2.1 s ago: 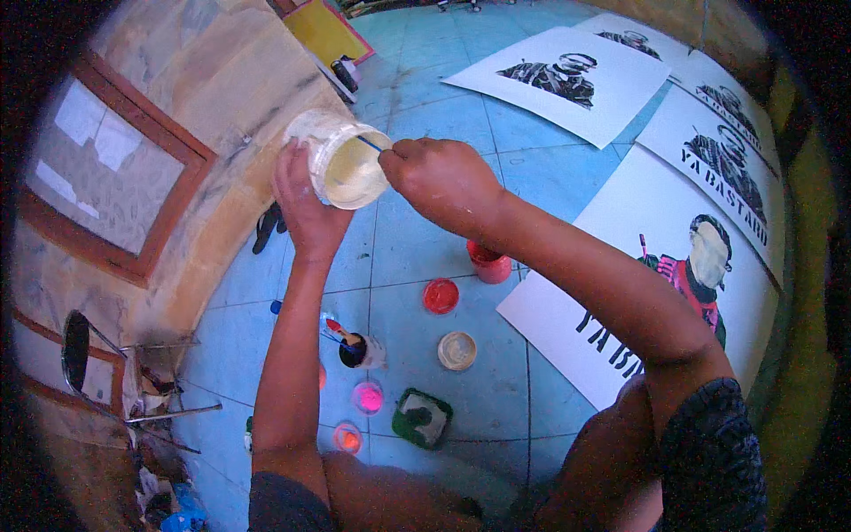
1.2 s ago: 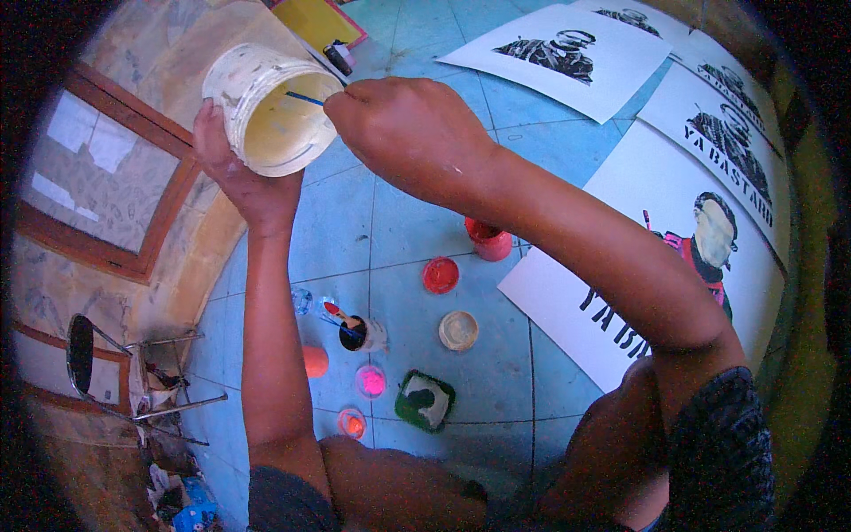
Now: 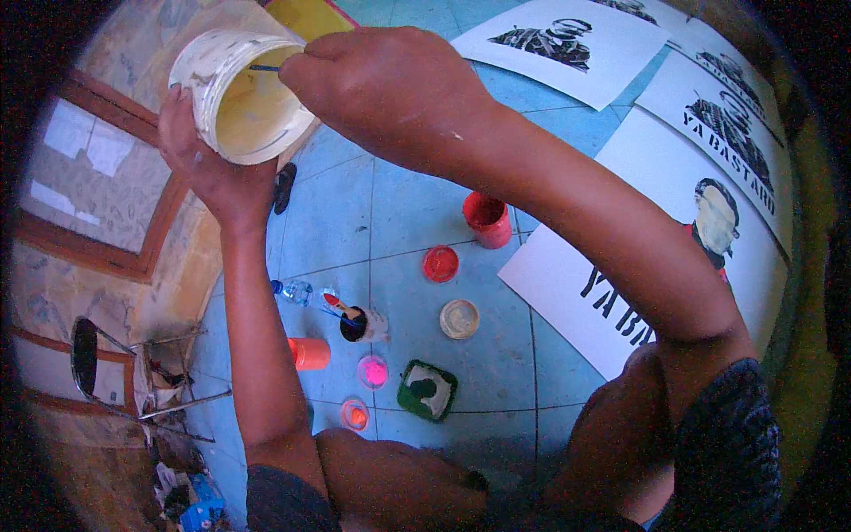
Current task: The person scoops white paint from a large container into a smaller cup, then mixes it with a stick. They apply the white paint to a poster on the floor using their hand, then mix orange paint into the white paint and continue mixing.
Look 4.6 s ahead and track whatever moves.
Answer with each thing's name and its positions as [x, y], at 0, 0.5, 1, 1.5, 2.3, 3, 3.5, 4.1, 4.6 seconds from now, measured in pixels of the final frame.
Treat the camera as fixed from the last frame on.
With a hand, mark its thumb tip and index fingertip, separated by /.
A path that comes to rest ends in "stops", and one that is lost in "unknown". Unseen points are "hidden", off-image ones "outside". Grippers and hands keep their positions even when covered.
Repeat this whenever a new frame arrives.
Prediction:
white plastic paint jar: [245, 96] [206, 92] [199, 96] [187, 100] [207, 110] [244, 110] [261, 123] [327, 155] [389, 172]
thin blue-handled paintbrush: [265, 68] [228, 57] [235, 71] [230, 45] [269, 97] [293, 133] [315, 150] [393, 170] [428, 207]
left hand: [284, 110]/[192, 89] [256, 107]/[149, 105] [248, 103]/[134, 109] [241, 103]/[124, 117] [251, 115]/[151, 115] [275, 124]/[192, 109] [292, 137]/[213, 119] [333, 178]/[299, 145] [376, 190]/[382, 159]
right hand: [324, 97]/[320, 86] [276, 89]/[275, 79] [298, 89]/[301, 83] [302, 87]/[304, 77] [322, 90]/[321, 83] [333, 134]/[332, 137] [351, 144]/[346, 160] [431, 171]/[424, 172] [463, 215]/[449, 211]

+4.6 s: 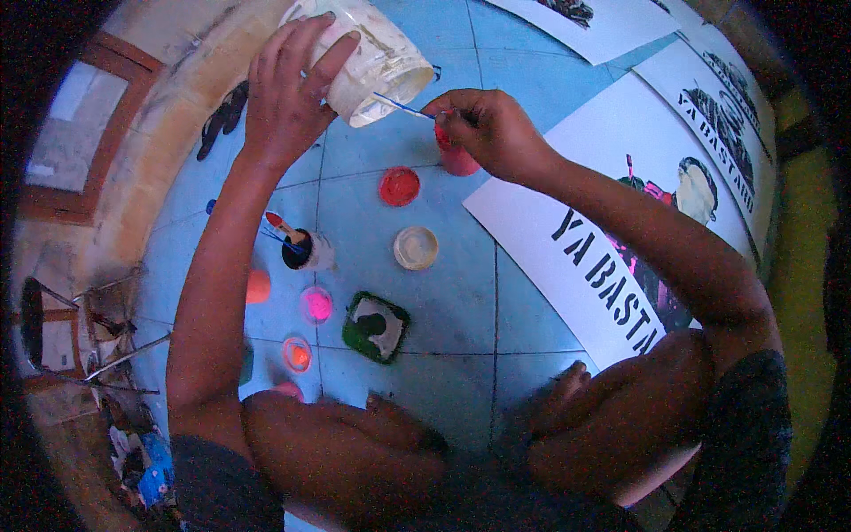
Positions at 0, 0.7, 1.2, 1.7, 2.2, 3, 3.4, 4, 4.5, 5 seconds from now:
white plastic paint jar: [366, 60] [408, 168] [404, 220] [400, 206] [381, 161] [373, 177] stops
thin blue-handled paintbrush: [404, 108] [444, 213] [448, 247] [442, 218] [415, 203] [445, 243] [435, 243] [429, 239] [431, 240] [434, 223]
left hand: [343, 85]/[363, 37] [389, 185]/[412, 155] [394, 228]/[415, 212] [385, 223]/[403, 187] [368, 182]/[377, 136] [359, 190]/[374, 157] [356, 192]/[376, 153] [361, 182]/[374, 147] [362, 182]/[371, 147] [363, 186]/[377, 150]
right hand: [445, 122]/[428, 116] [470, 217]/[460, 218] [471, 242]/[468, 245] [467, 220]/[460, 218] [440, 210]/[430, 210] [474, 241]/[468, 243] [461, 238]/[455, 235] [453, 231]/[443, 229] [458, 234]/[453, 231] [454, 213]/[450, 209]

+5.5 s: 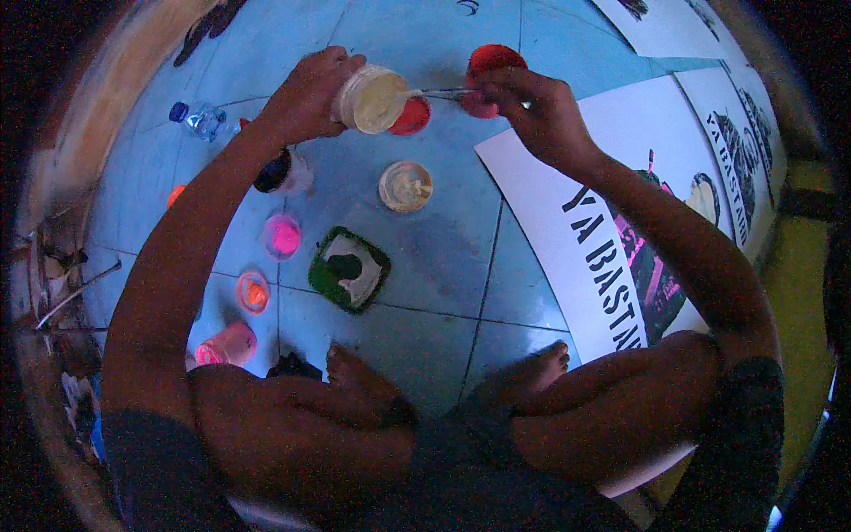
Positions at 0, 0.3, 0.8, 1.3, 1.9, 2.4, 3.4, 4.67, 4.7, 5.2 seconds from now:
white plastic paint jar: [364, 97] [393, 85] [387, 40] [370, 34] [353, 56] [357, 58] [364, 58] [372, 56] [372, 58] [365, 60]
thin blue-handled paintbrush: [437, 93] [422, 62] [420, 62] [427, 69] [446, 180] [441, 189] [461, 209] [477, 192] [477, 193] [483, 187]
left hand: [338, 119]/[363, 63] [360, 116]/[386, 48] [350, 66]/outside [341, 60]/outside [327, 80]/[354, 23] [328, 79]/[356, 23] [337, 82]/[357, 25] [343, 78]/[364, 23] [342, 79]/[363, 24] [330, 84]/[354, 26]
right hand: [490, 91]/[480, 86] [465, 81]/[446, 65] [463, 83]/[452, 75] [471, 79]/[452, 77] [478, 180]/[464, 180] [470, 189]/[460, 187] [501, 224]/[509, 222] [519, 202]/[523, 199] stops

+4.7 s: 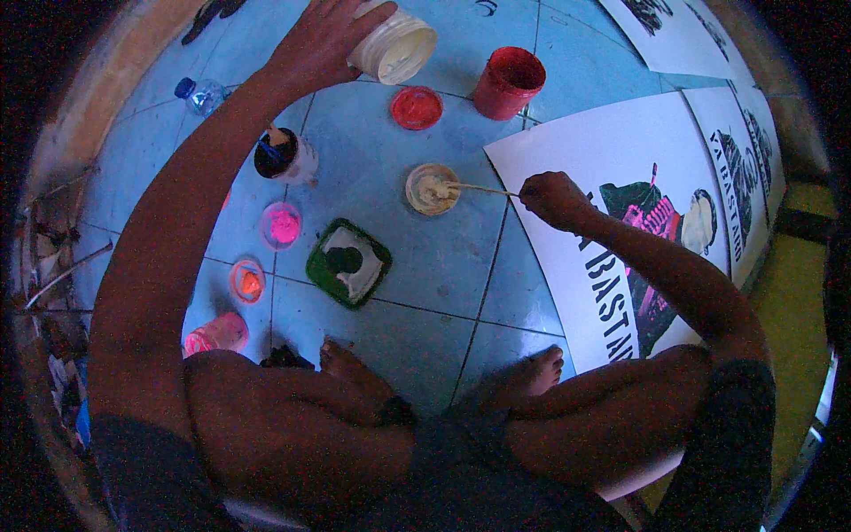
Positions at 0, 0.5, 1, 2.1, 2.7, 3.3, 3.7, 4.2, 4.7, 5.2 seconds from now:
white plastic paint jar: [390, 44] [392, 41] [371, 34] [329, 67] [336, 72] [338, 79] [329, 87] [325, 91] [339, 86] [339, 86]
thin blue-handled paintbrush: [481, 189] [488, 183] [428, 197] [410, 191] stops
left hand: [356, 63]/[384, 8] [341, 68]/[374, 10] [346, 79]/[334, 25] [320, 78]/[298, 61] [326, 84]/[304, 65] [329, 93]/[304, 70] [320, 105]/[299, 84] [315, 125]/[308, 109] [306, 163]/[306, 154] [292, 176]/[288, 171]
right hand: [524, 201]/[529, 199] [526, 199]/[527, 195] [449, 223]/[452, 220] [447, 214]/[452, 207] [446, 217]/[451, 206] [447, 215]/[453, 204] [448, 210]/[455, 208] [450, 206]/[455, 207] stops

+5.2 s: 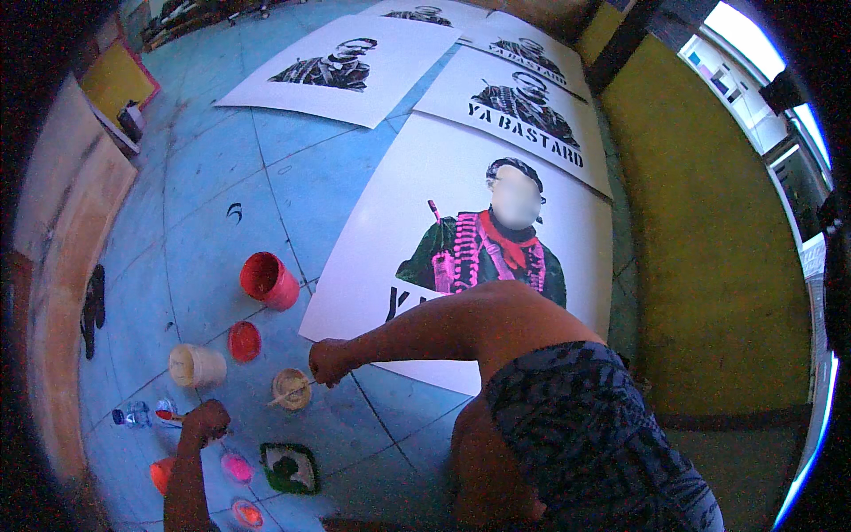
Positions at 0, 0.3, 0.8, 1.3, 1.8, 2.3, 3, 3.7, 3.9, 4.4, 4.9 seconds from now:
thin blue-handled paintbrush: [291, 392] [297, 389] [318, 374] [325, 371] [324, 380] [317, 388] [325, 377] hidden hidden hidden hidden
left hand: [224, 430]/[220, 428] [225, 429]/[222, 432] [230, 420]/[226, 425] [275, 416]/[256, 379] [289, 419]/[279, 360] [288, 424]/[276, 364] [298, 403]/[286, 349] [339, 245]/[347, 233] [355, 231]/[330, 219] unknown
right hand: [323, 382]/[329, 384] [329, 382]/[332, 378] [347, 372]/[346, 367] [352, 366]/[356, 363] [348, 382]/[350, 376] [341, 389]/[345, 384] [340, 380]/[346, 368] [382, 268]/[358, 307] [464, 275]/[461, 258] [491, 220]/[508, 192] [490, 209]/[508, 185]

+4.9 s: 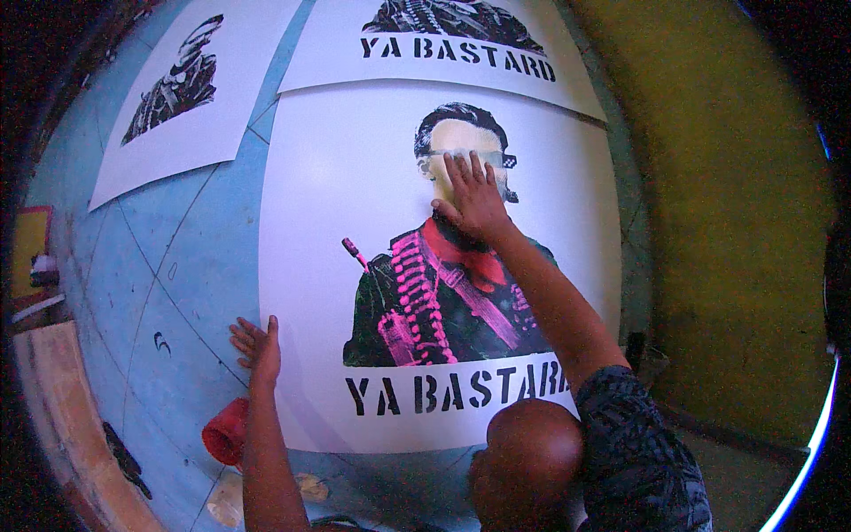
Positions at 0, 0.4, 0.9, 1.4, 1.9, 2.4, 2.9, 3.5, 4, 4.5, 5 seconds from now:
right hand: [433, 201]/[450, 154] [449, 172]/[467, 133] unknown

